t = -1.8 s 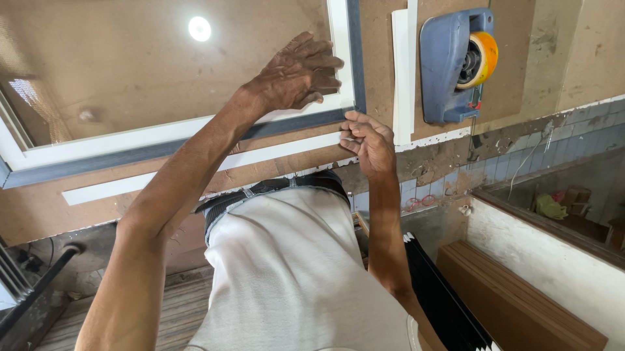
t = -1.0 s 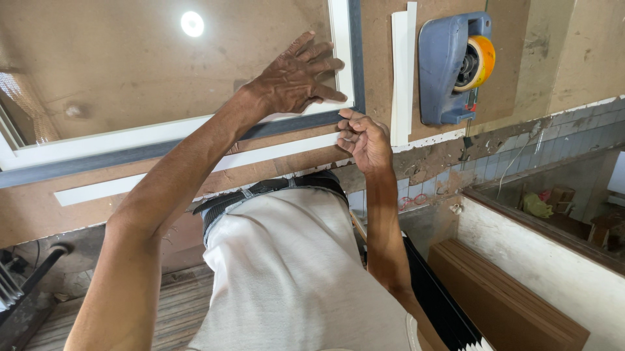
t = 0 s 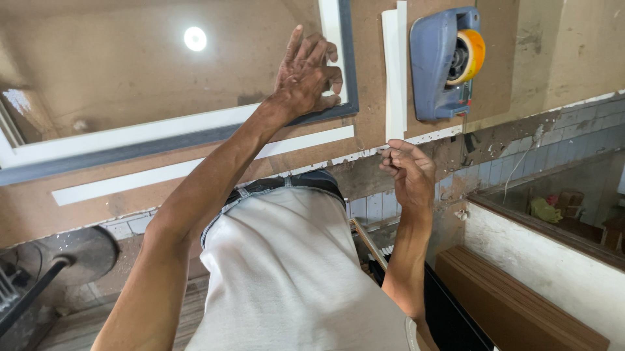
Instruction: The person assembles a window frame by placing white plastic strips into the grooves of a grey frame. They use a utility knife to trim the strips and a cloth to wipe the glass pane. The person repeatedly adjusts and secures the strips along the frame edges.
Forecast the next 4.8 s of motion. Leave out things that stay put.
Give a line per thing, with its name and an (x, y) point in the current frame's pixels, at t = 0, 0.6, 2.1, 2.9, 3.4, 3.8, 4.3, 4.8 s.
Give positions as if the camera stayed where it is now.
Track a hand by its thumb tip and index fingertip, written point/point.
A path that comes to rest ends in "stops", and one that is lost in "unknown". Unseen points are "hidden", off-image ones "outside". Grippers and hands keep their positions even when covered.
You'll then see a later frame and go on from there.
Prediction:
piece of clear tape: hidden hidden (450, 112) (464, 123) (273, 87) (25, 32) outside outside
left hand: (335, 104)/(330, 96) (338, 112)/(321, 85) (346, 114)/(342, 106) (360, 134)/(360, 120) (277, 91)/(274, 74) (14, 16)/(3, 8) outside outside
right hand: (397, 155)/(394, 143) (448, 96)/(442, 93) (448, 120)/(449, 112) (454, 135)/(458, 122) (306, 107)/(289, 84) (85, 66)/(73, 14) (54, 62)/(30, 11) (50, 75)/(32, 20)

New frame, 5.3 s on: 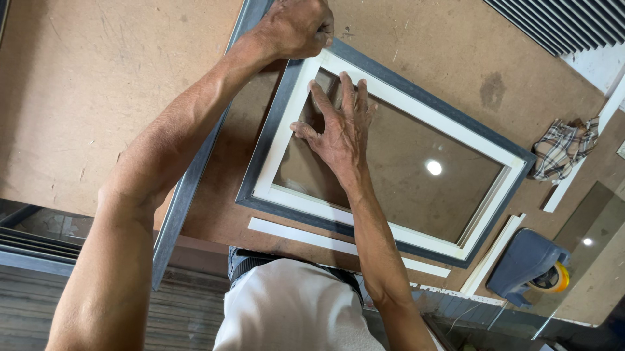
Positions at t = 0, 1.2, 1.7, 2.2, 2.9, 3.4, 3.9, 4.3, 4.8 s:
piece of clear tape: hidden hidden hidden hidden hidden (528, 299) (517, 304) (531, 320) (507, 306)
left hand: (323, 38)/(324, 34) (307, 74)/(322, 56) (313, 81)/(329, 58) (340, 71)/(340, 43) (442, 270)/(452, 257) (457, 293)/(466, 286) (469, 301)/(481, 295) (485, 324)/(496, 317) (479, 320)/(475, 299)
right hand: (288, 132)/(310, 90) (289, 134)/(309, 91) (289, 133)/(309, 89) (310, 131)/(344, 84) (535, 311)/(532, 302) (530, 305)/(526, 298) (513, 307)/(515, 305) (520, 318)/(523, 315) (530, 329)/(505, 309)

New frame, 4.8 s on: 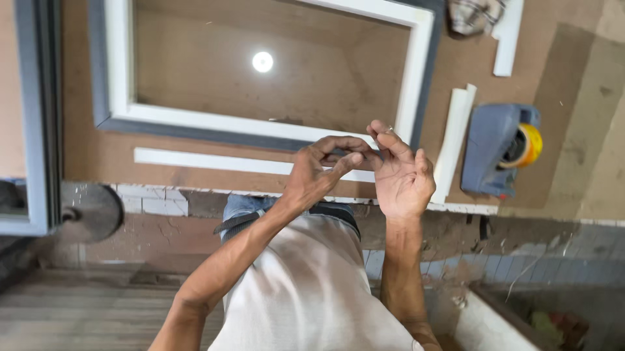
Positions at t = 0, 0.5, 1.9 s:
piece of clear tape: (385, 133) (220, 158) (152, 137)
left hand: (357, 159)/(357, 144) (213, 149)/(219, 150) (152, 142)/(158, 145)
right hand: (424, 152)/(385, 138) (243, 108)/(249, 77) (181, 131)/(158, 133)

